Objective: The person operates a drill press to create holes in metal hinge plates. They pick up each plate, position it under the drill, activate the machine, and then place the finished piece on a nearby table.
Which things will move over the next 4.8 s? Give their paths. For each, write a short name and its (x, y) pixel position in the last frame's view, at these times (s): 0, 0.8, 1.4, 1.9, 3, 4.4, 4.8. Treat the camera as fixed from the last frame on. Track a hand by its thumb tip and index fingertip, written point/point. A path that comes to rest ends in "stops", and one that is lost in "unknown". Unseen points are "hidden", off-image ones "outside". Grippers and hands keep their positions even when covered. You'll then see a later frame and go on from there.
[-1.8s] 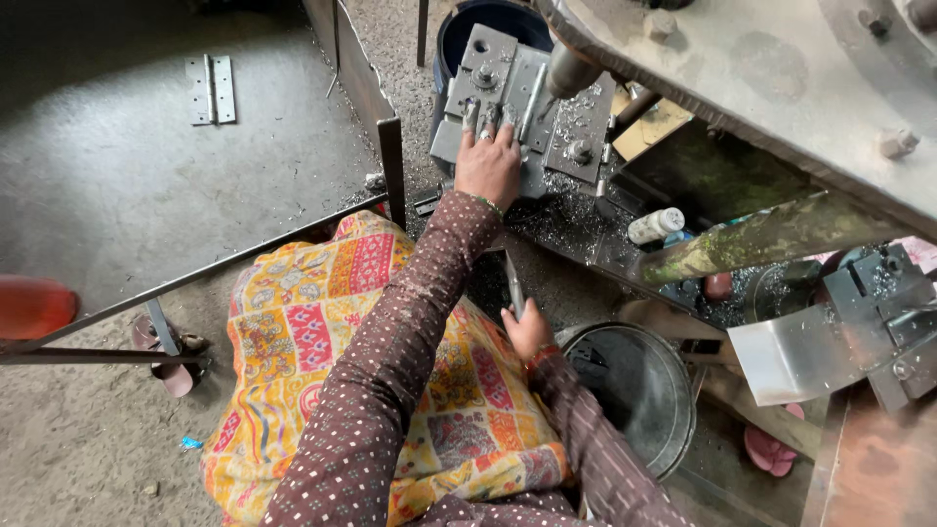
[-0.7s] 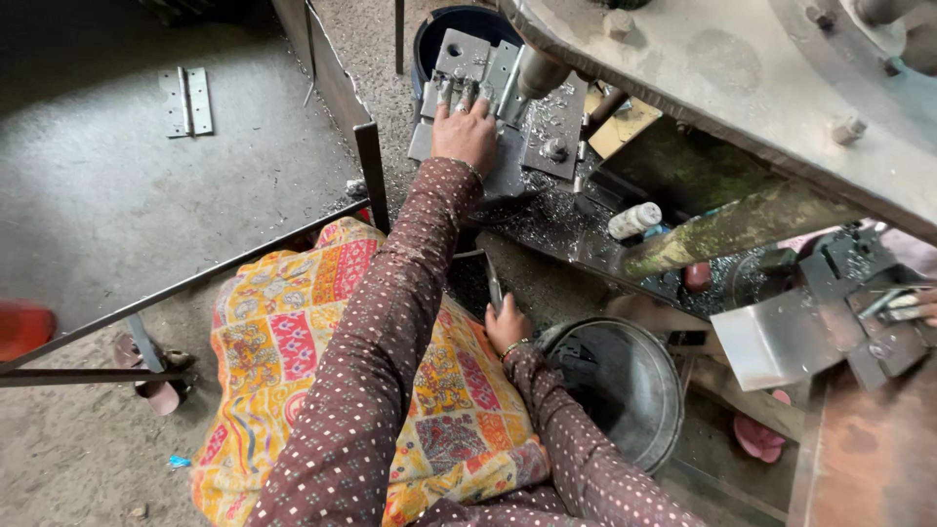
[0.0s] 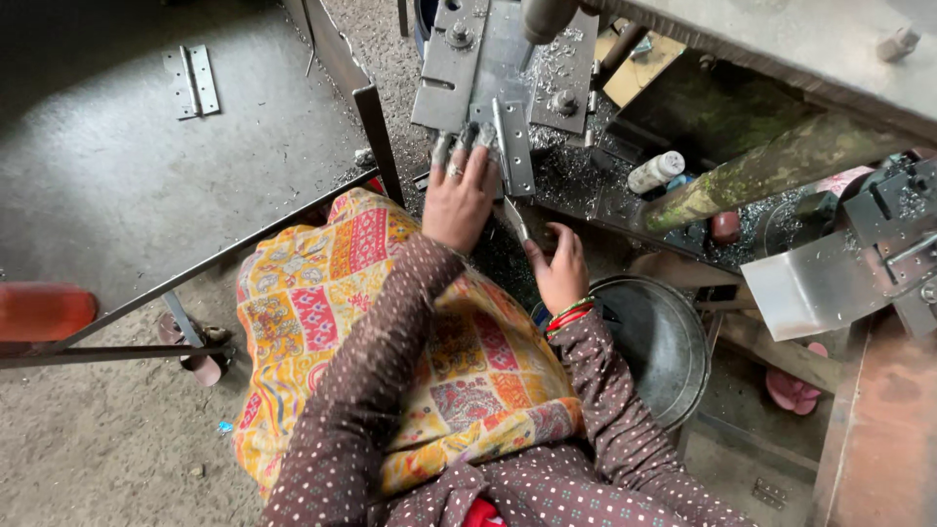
steel butt hinge with holes: (501, 148) (472, 101) (499, 105) (502, 77) (512, 61) (506, 43) (506, 43)
steel butt hinge with holes: (192, 82) (192, 82) (192, 82) (192, 82) (192, 82) (185, 97) (196, 111)
metal drill press lever handle: (518, 224) (528, 235) (510, 254) (522, 243) (525, 244) (545, 246) (550, 250)
left hand: (487, 180)/(490, 157) (482, 140)/(462, 104) (494, 141)/(487, 123) (494, 124)/(491, 103) (498, 112)/(496, 93) (260, 117)/(227, 110) (238, 110)/(225, 95)
right hand: (527, 242)/(552, 226) (524, 254)/(547, 239) (507, 270)/(523, 264) (513, 271)/(536, 265) (517, 276)/(540, 264) (532, 274)/(549, 278) (536, 277)/(553, 280)

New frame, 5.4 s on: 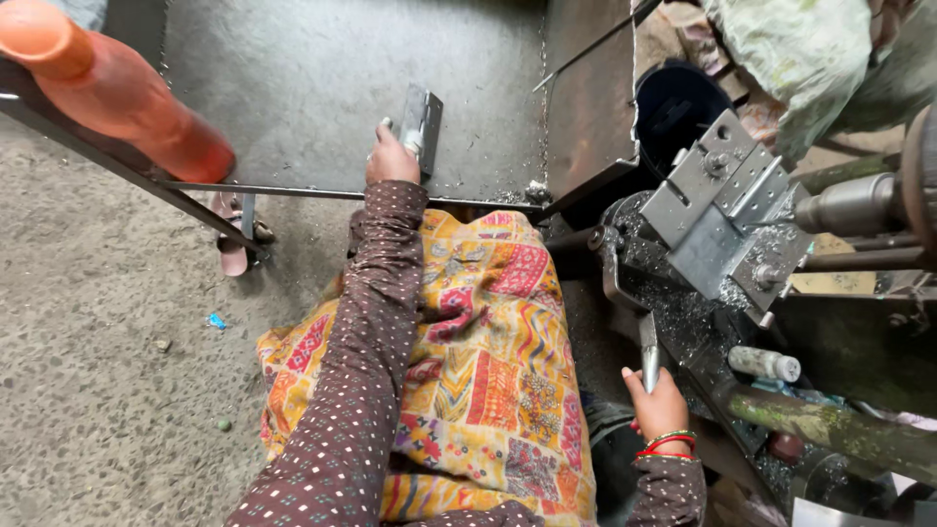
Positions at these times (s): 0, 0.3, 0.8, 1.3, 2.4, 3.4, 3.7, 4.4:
steel butt hinge with holes: (419, 129) (423, 130) (424, 134) (559, 173) (759, 246) (765, 219) (774, 198) (779, 178)
metal drill press lever handle: (649, 353) (647, 351) (650, 349) (642, 335) (616, 332) (594, 328) (615, 327) (593, 333)
left hand: (410, 144)/(382, 122) (419, 151)/(395, 140) (399, 141)/(396, 129) (508, 176)/(507, 160) (683, 253)/(690, 233) (685, 241)/(690, 224) (701, 225)/(699, 213) (702, 201)/(705, 194)
right hand: (623, 368)/(634, 380) (622, 368)/(633, 379) (624, 366)/(635, 376) (620, 356)/(633, 367) (598, 347)/(619, 351) (578, 343)/(603, 341) (595, 346)/(611, 350) (576, 347)/(596, 349)

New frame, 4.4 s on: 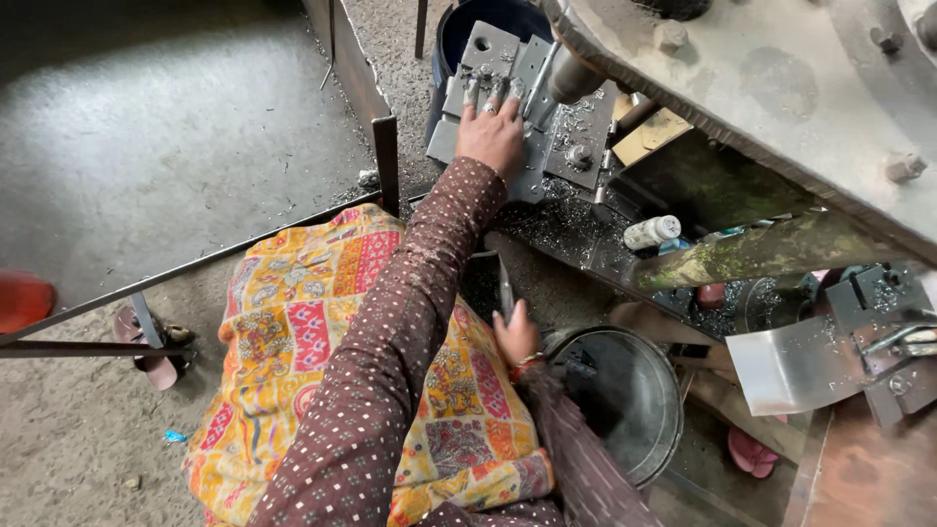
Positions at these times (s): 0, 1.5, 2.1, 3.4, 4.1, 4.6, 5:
steel butt hinge with holes: (537, 81) (500, 146) (520, 144) (518, 121) (526, 109) stops
metal drill press lever handle: (505, 290) (518, 265) (504, 286) (501, 287) (503, 290) (509, 277) (502, 285)
left hand: (512, 129)/(515, 121) (499, 172)/(469, 133) (513, 179)/(506, 151) (502, 160)/(499, 144) (509, 154)/(508, 143) (507, 159)/(504, 146) (505, 166)/(506, 149)
right hand: (495, 310)/(516, 302) (529, 289)/(540, 283) (492, 305)/(514, 295) (495, 306)/(514, 299) (492, 311)/(506, 306) (501, 303)/(521, 296) (494, 308)/(521, 292)

